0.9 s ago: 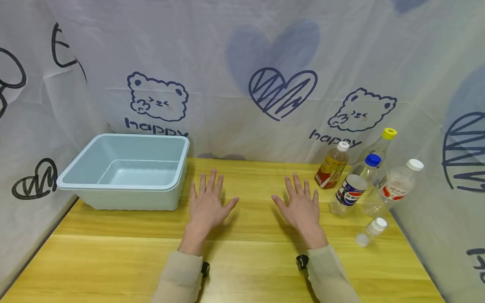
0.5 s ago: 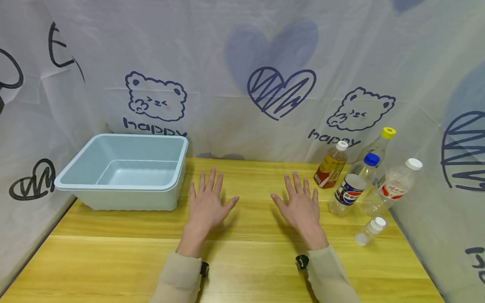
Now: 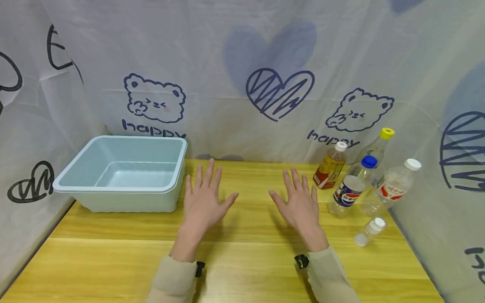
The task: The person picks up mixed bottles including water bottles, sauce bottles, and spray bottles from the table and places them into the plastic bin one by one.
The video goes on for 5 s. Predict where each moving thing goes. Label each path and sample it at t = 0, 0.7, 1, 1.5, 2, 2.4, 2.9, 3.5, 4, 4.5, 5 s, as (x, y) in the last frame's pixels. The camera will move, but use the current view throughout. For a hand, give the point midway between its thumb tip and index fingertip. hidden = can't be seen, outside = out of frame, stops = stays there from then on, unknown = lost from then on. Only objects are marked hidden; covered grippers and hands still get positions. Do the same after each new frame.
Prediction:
light blue plastic bin: (124, 173) (124, 173) (124, 173) (124, 173) (124, 173) (124, 173) (124, 173) (128, 173) (128, 173) (130, 174) (136, 176)
left hand: (228, 178) (211, 171) unknown

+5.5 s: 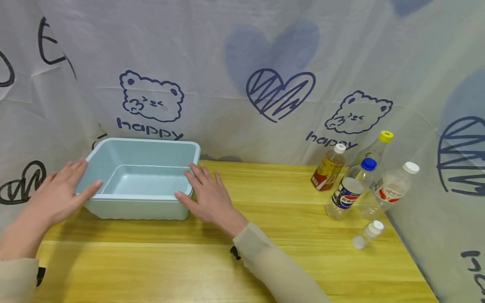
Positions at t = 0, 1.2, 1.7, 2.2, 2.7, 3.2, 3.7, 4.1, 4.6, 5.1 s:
light blue plastic bin: (140, 178) (170, 183) (184, 184) (204, 187) (219, 192) (233, 194) stops
left hand: (99, 170) (130, 174) (145, 177) (163, 182) unknown

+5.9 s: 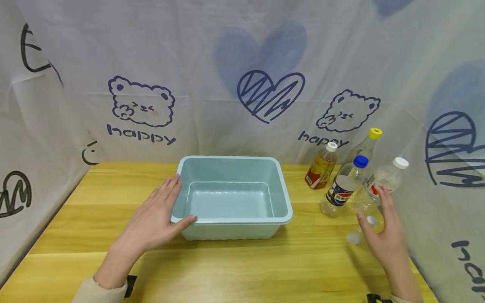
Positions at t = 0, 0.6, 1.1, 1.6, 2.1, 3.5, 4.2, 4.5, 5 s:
small clear bottle with white cap: (361, 231) (361, 231) (361, 229) (357, 227) (347, 218) (309, 181) (291, 163) (280, 157) (256, 151)
right hand: (359, 199) (358, 211) (358, 215) (356, 214) (347, 205) (310, 170) (292, 153) (278, 147) (252, 141)

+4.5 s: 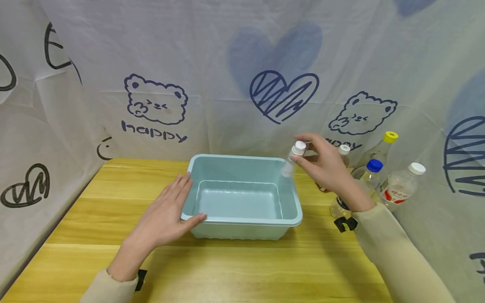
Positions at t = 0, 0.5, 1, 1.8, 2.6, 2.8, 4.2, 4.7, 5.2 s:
small clear bottle with white cap: (293, 159) (269, 151) (243, 158) (216, 175) (211, 184) stops
right hand: (290, 148) (264, 141) (236, 149) (210, 167) (206, 175) (206, 176) (205, 167) (210, 151) (226, 140)

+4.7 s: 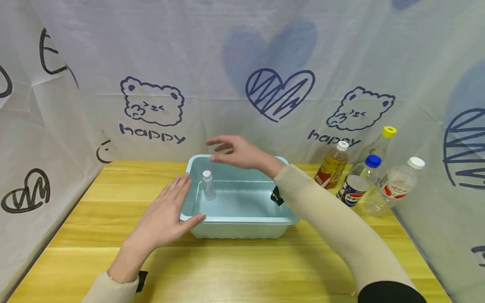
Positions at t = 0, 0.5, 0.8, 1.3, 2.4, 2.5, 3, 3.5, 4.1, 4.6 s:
right hand: (208, 151) (223, 139) (244, 132) (278, 128) (357, 150) (363, 152) (375, 165) (362, 171) (358, 172) (357, 171)

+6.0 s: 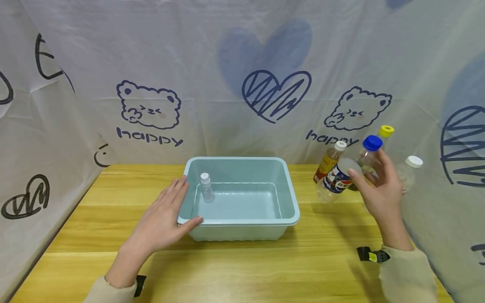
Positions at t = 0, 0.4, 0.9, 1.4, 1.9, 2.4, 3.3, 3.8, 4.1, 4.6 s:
Pepsi bottle with blue cap: (347, 171) (343, 165) (335, 159) (325, 149) (312, 141) (294, 138) (249, 143) (232, 152) (225, 154) (225, 160)
right hand: (352, 157) (348, 152) (340, 146) (330, 138) (316, 128) (298, 125) (250, 128) (230, 136) (225, 139) (224, 146)

